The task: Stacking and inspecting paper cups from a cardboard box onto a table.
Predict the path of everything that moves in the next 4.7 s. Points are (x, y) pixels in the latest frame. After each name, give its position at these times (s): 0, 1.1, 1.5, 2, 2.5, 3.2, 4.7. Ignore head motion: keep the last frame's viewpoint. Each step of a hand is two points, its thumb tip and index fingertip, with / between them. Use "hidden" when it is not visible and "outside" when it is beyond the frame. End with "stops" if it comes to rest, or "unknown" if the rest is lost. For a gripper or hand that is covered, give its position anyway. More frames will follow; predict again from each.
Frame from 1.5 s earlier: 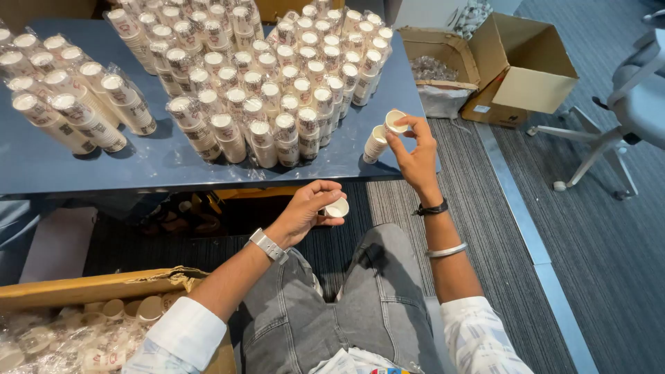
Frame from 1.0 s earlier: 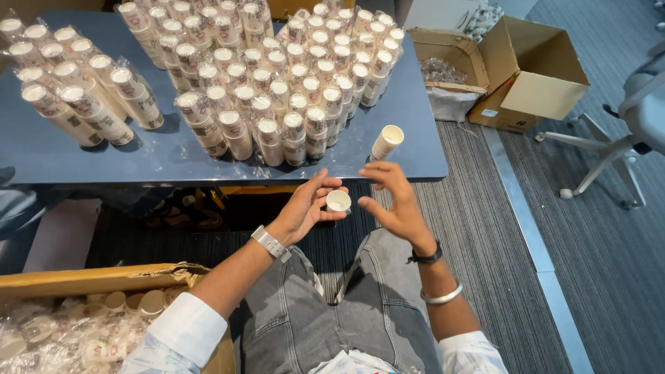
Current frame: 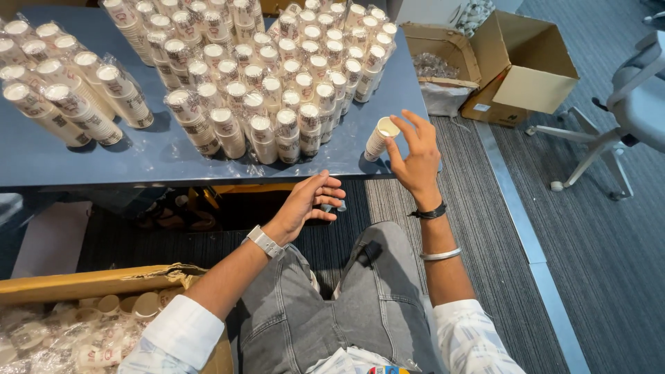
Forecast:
handful of white paper cups: hidden hidden hidden hidden (124, 353) (340, 205) (350, 225)
left hand: (324, 172)/(337, 186) (98, 282)/(95, 286) (185, 358)/(148, 320) (190, 337)/(163, 324) (126, 355)/(143, 331) (353, 205)/(356, 197) (360, 226)/(363, 216)
right hand: (388, 139)/(394, 119) (347, 242)/(351, 224) (337, 244)/(334, 223) (341, 243)/(338, 224) (340, 242)/(338, 225) (374, 203)/(378, 184) (387, 147)/(400, 123)

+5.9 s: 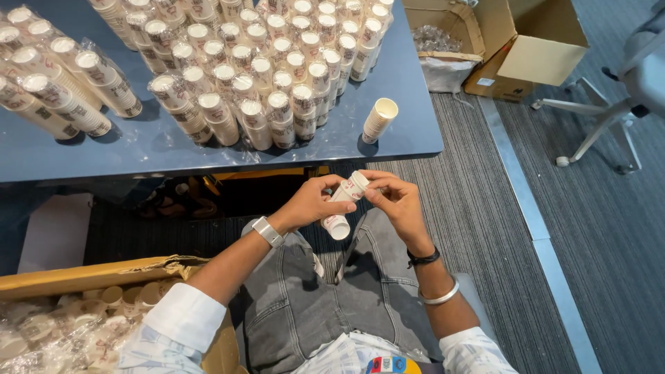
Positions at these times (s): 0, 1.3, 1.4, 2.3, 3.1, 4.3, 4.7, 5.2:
handful of white paper cups: (343, 205) (333, 208) (333, 208) (332, 204) (333, 205) (331, 217) (331, 211) (332, 206)
small white paper cup: hidden hidden hidden (354, 165) (388, 113) hidden hidden hidden
small white paper cup: hidden hidden hidden hidden hidden (399, 101) (391, 116) (391, 116)
left hand: (353, 208)/(354, 191) (352, 202)/(353, 183) (352, 202)/(353, 183) (349, 202)/(346, 187) (351, 202)/(347, 190) (349, 200)/(346, 183) (343, 191)/(341, 183) (332, 180)/(331, 181)
right hand: (371, 190)/(368, 186) (376, 121)/(383, 91) (375, 121)/(380, 92) (365, 168)/(367, 164) (372, 136)/(382, 101) (407, 112)/(404, 106) (362, 176)/(363, 159) (339, 218)/(336, 187)

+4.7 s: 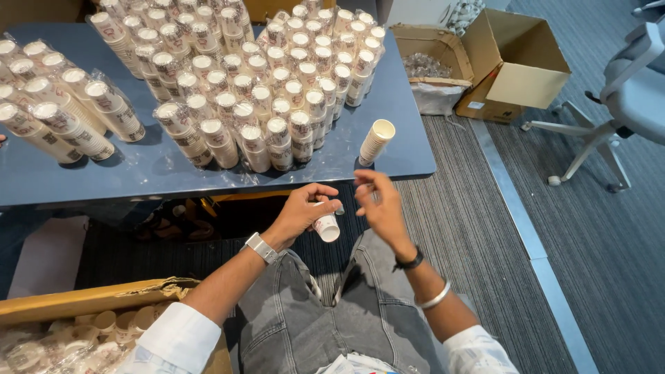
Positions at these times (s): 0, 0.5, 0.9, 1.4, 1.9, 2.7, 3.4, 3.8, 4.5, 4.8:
stack of nested paper cups: (375, 142) (375, 142) (375, 142) (375, 142) (375, 142) (329, 148) (338, 185) (341, 203) (310, 246) (308, 243)
handful of white paper cups: (326, 223) (327, 219) (324, 209) (327, 209) (327, 205) (313, 173) hidden hidden hidden hidden
small white paper cup: hidden (332, 229) (398, 126) (381, 132) hidden hidden hidden hidden hidden hidden
left hand: (337, 203)/(336, 196) (327, 194)/(325, 194) (326, 191)/(326, 194) (326, 190)/(328, 193) (324, 188)/(328, 189) (315, 177)/(310, 170) (323, 172)/(324, 157) (321, 174)/(319, 148) outside (102, 366)/outside
right hand: (355, 188)/(356, 173) (334, 230)/(331, 200) (394, 134)/(398, 121) (369, 163)/(375, 144) (341, 168)/(348, 146) (332, 170)/(332, 133) (338, 194)/(334, 163) (350, 191)/(334, 160) (306, 230)/(294, 236) (302, 230)/(288, 225)

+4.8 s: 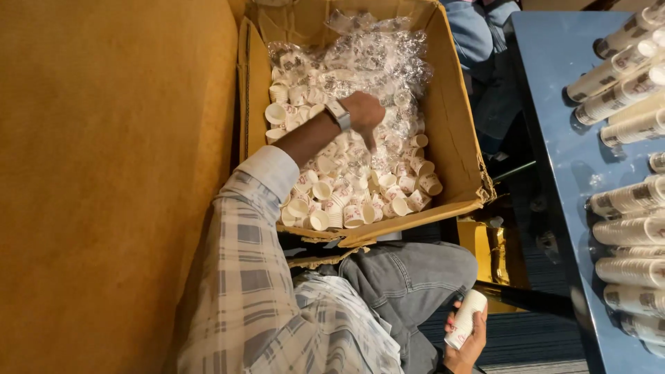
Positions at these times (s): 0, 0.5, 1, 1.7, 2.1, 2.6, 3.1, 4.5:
stack of nested paper cups: (465, 318) (461, 317) (464, 326) outside outside outside outside outside
clear plastic sleeve: hidden hidden (478, 206) (419, 348) (450, 360) (462, 358) (474, 348) (571, 338)
left hand: (365, 152)/(356, 127) (362, 168)/(359, 164) (494, 198)/(487, 205) (434, 370)/(437, 354) outside/(472, 371) (474, 371)/(474, 351) (496, 369)/(490, 351) outside
right hand: (481, 312)/(480, 293) (477, 310)/(477, 291) (476, 319)/(483, 302) outside outside outside outside outside

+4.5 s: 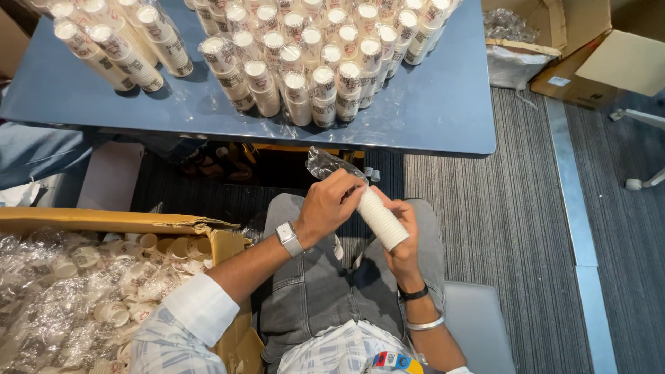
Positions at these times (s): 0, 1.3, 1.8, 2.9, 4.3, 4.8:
stack of nested paper cups: (380, 217) (368, 186) (366, 196) (370, 220) (423, 85) (417, 52)
clear plastic sleeve: (330, 167) (368, 186) (378, 188) (372, 217) (423, 85) (417, 52)
left hand: (362, 188)/(360, 183) (384, 250)/(380, 243) (363, 220)/(364, 187) (372, 243)/(380, 198) (336, 157)/(365, 187) (339, 161)/(363, 192)
right hand: (391, 226)/(389, 204) (374, 208)/(385, 204) (406, 200)/(402, 185) (391, 198)/(386, 200) (416, 102)/(428, 88) (409, 77)/(428, 55)

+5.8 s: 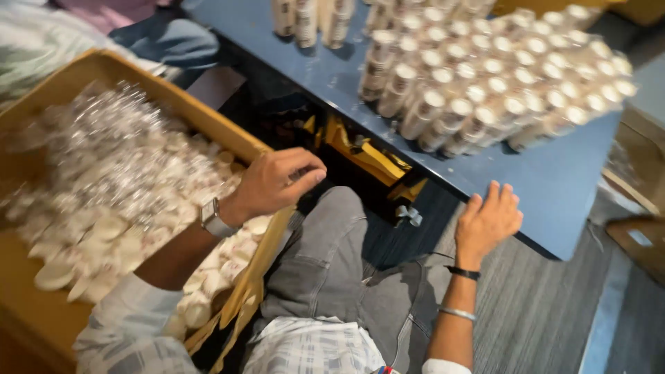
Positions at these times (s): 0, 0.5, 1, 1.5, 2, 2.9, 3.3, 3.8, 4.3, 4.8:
handful of red-printed paper cups: hidden hidden hidden hidden hidden (245, 203) (228, 202) (213, 182) (222, 181) (335, 164)
left hand: (324, 177)/(323, 171) (205, 194)/(203, 165) (257, 207)/(249, 185) (267, 213)/(257, 184) (236, 237)/(252, 186) (246, 224)/(248, 201) (226, 217)/(231, 212) (203, 196)/(216, 171) (219, 194)/(233, 171) (334, 189)/(355, 168)
right hand: (475, 196)/(495, 184) (401, 226)/(412, 212) (385, 228)/(390, 222) (386, 230)/(392, 224) (383, 231)/(389, 223) (383, 230)/(389, 222) (383, 231)/(390, 222) (383, 209)/(383, 204) (266, 198)/(265, 176) (350, 180)/(357, 147)

